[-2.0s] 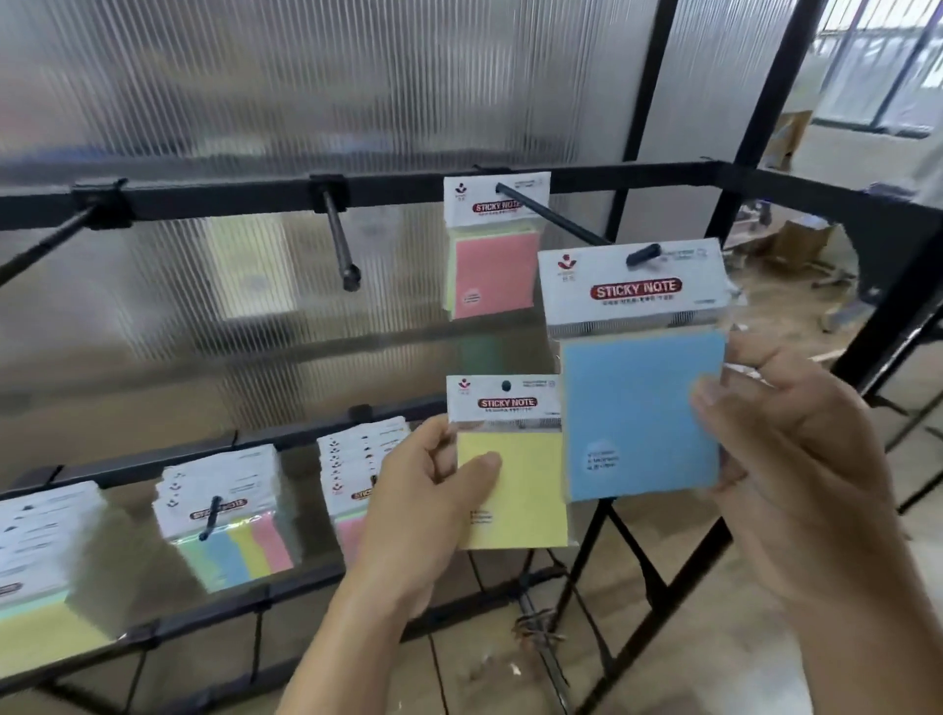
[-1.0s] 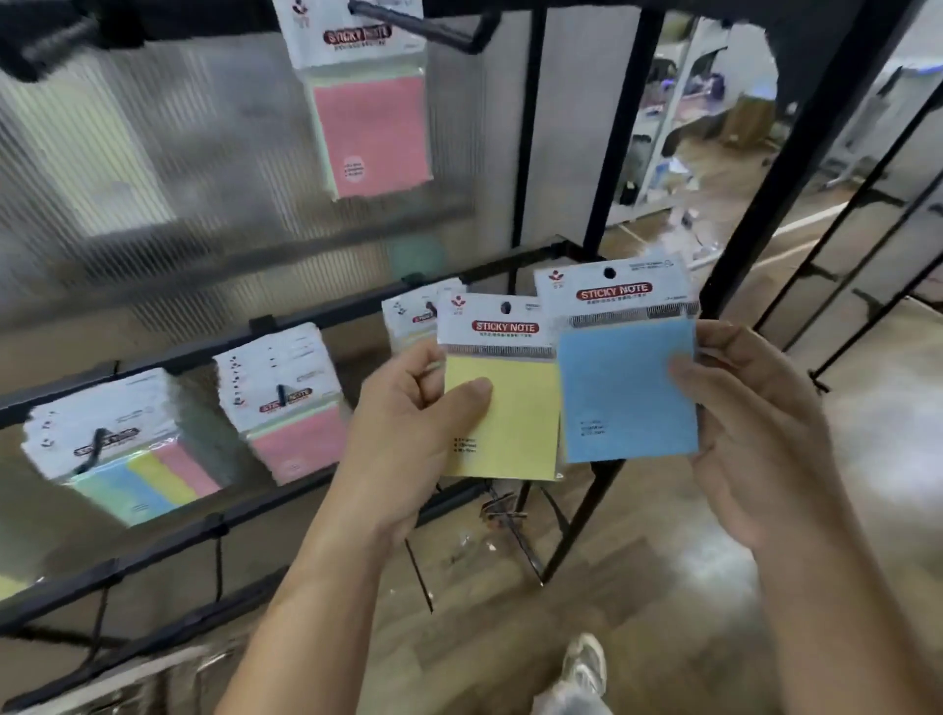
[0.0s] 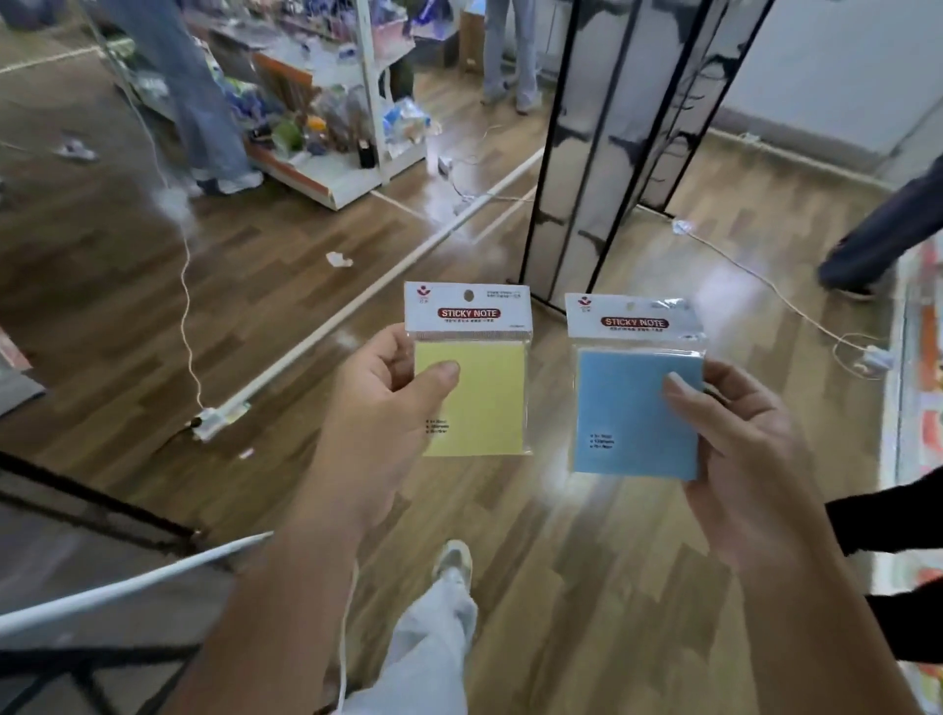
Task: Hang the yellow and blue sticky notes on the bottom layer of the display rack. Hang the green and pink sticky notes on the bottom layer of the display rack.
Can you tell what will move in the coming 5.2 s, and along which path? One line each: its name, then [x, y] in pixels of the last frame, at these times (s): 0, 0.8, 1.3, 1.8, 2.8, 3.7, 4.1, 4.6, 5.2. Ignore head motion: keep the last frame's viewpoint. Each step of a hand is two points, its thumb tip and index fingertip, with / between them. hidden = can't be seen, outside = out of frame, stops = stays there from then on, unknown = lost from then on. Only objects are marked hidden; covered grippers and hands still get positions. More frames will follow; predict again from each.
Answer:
blue sticky note pack: [637, 388] [807, 84] outside outside outside outside outside stops
small yellow sticky note pack: [470, 372] [701, 51] outside outside outside outside outside outside outside
left hand: [449, 366]/[459, 340] [698, 46]/[699, 27] outside outside outside outside outside outside outside
right hand: [671, 382]/[662, 363] [829, 80]/[831, 76] outside outside outside outside outside outside outside

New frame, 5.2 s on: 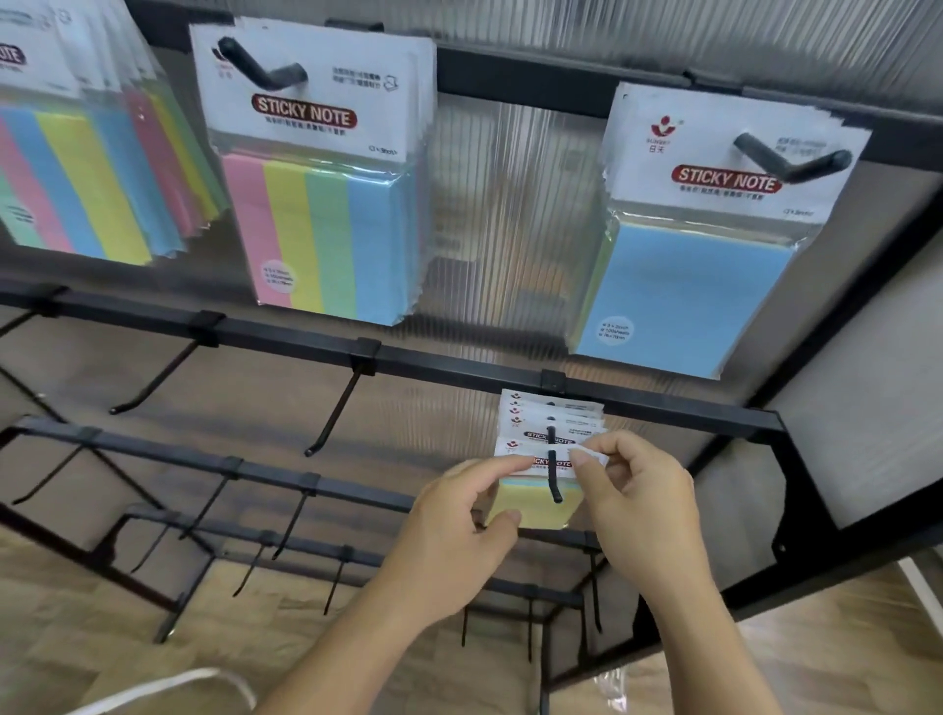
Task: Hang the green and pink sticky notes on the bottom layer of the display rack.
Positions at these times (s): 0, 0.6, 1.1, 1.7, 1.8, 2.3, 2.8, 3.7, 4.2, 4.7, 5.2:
left hand: [515, 507]/[543, 455] [261, 477]/[266, 411] outside outside outside outside outside outside outside outside outside
right hand: [576, 448]/[571, 464] [317, 443]/[312, 405] outside outside outside outside outside outside outside outside outside

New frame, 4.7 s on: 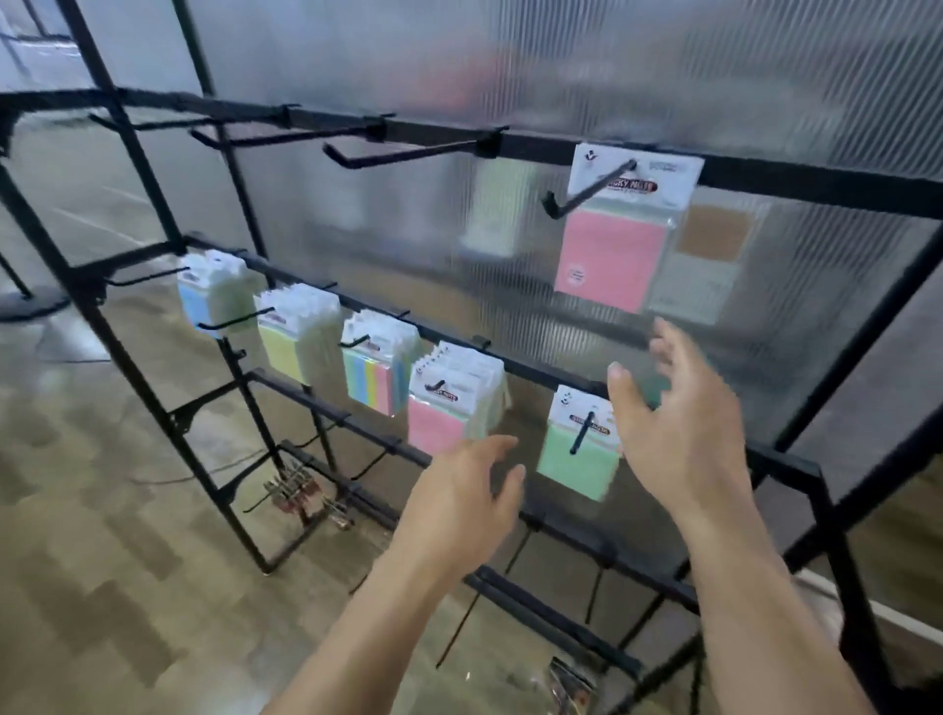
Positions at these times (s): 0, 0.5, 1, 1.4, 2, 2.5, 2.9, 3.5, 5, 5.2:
green sticky note pack: [584, 444] [584, 444] [595, 470] [559, 499] [486, 476] [547, 545] outside hidden hidden hidden
pink sticky note pack: [622, 231] [622, 231] [602, 230] [593, 258] [527, 244] [627, 612] outside hidden hidden hidden
left hand: [519, 461]/[513, 432] [551, 435]/[556, 427] [569, 457]/[551, 458] [533, 461]/[507, 461] [453, 430]/[455, 427] [496, 505]/[519, 480] outside unknown
right hand: [616, 363]/[658, 312] [606, 298]/[636, 279] [589, 263]/[599, 247] [571, 283]/[569, 250] [456, 307]/[456, 252] [579, 649]/[584, 610] unknown

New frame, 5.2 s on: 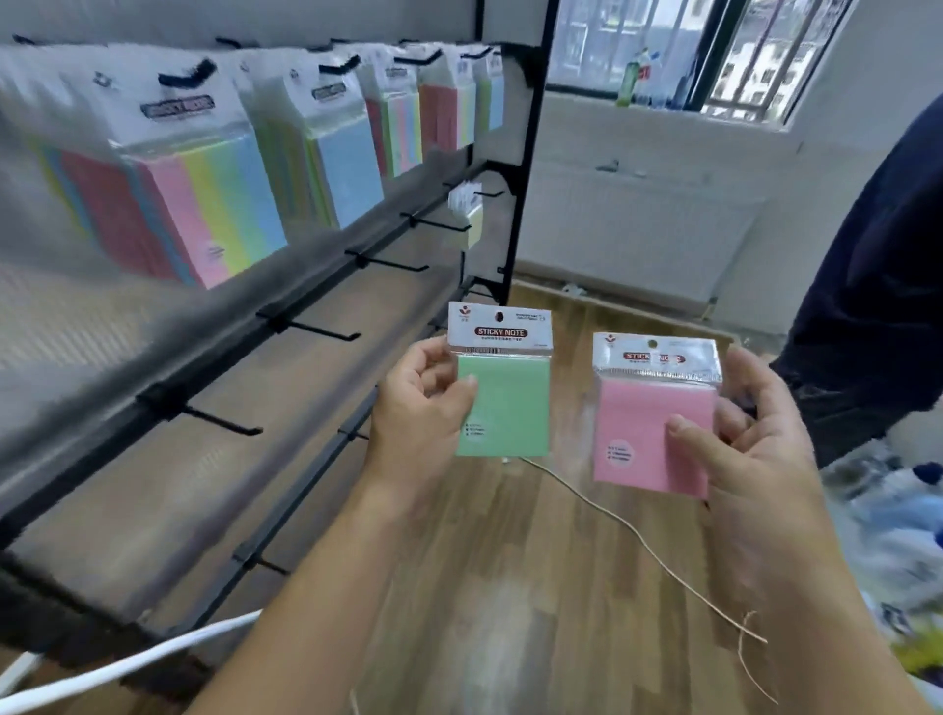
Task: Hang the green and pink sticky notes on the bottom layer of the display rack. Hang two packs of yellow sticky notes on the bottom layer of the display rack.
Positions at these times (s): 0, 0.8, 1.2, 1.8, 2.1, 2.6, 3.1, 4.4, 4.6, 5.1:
green sticky note pack: [501, 382] [546, 213] [520, 179] [512, 178] [513, 183] [514, 208] [501, 214] hidden hidden hidden
pink sticky note pack: [654, 417] [586, 180] [530, 109] [493, 109] [468, 102] [466, 99] [466, 99] hidden hidden hidden
left hand: [467, 378]/[471, 344] [529, 217]/[535, 185] [504, 185]/[510, 155] [499, 185]/[500, 155] [502, 188]/[499, 163] [507, 210]/[499, 188] [497, 221]/[486, 198] [578, 430]/[556, 475] [602, 576]/[586, 668] outside
right hand: [674, 417]/[728, 344] [598, 173]/[594, 134] [546, 99]/[545, 62] [515, 92]/[518, 50] [503, 93]/[498, 63] [494, 191]/[497, 189] [487, 197]/[495, 201] [542, 382]/[498, 397] [547, 500]/[487, 540] outside

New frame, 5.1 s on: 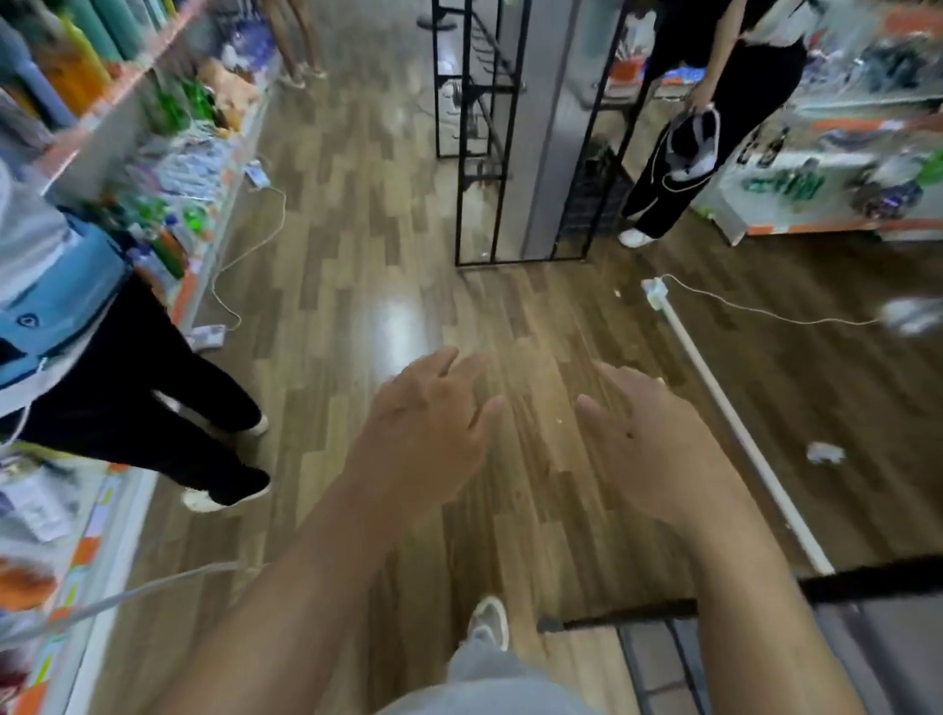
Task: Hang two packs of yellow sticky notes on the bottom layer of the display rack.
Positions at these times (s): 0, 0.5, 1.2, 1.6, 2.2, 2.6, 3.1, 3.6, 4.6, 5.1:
left hand: [502, 389]/[491, 349] [423, 149]/[409, 129] [412, 4]/outside outside outside outside outside outside outside outside
right hand: [585, 392]/[588, 360] [483, 140]/[498, 121] outside outside outside outside outside outside outside outside

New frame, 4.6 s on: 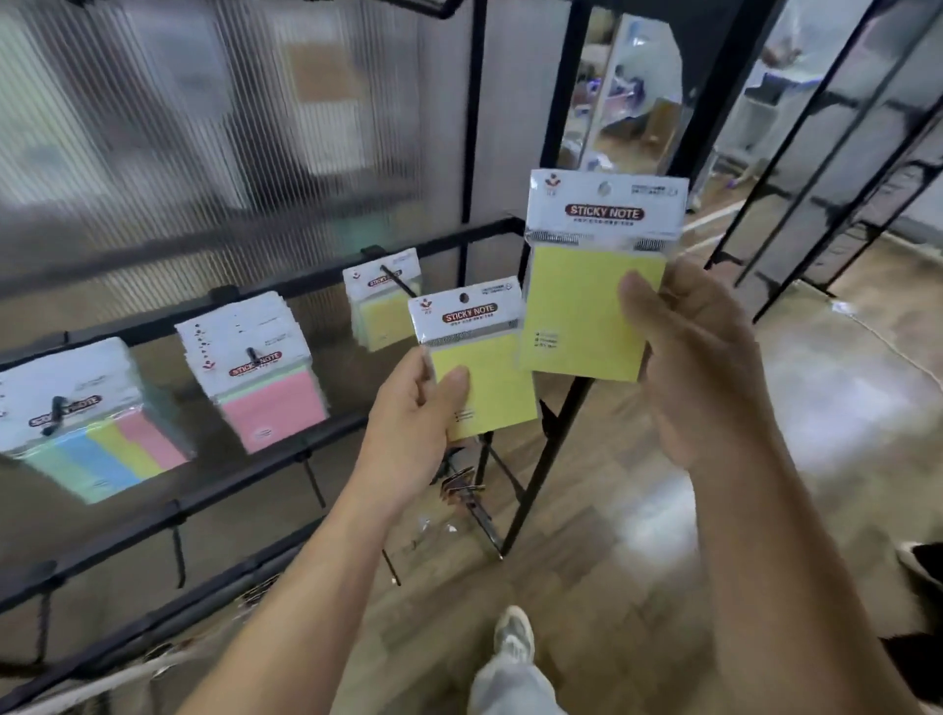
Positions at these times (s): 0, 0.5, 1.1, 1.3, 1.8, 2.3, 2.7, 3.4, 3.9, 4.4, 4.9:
large yellow sticky note pack: [597, 277] [837, 383] outside outside outside outside outside outside outside outside outside
small yellow sticky note pack: [477, 360] [706, 373] [874, 279] [878, 251] [919, 177] outside outside outside outside outside outside
left hand: [464, 364]/[477, 359] [692, 357]/[714, 347] [873, 266]/[885, 263] [876, 238]/[886, 237] [927, 159]/[924, 164] outside outside outside outside outside outside
right hand: [618, 273]/[598, 274] [859, 380]/[851, 370] outside outside outside outside outside outside outside outside outside

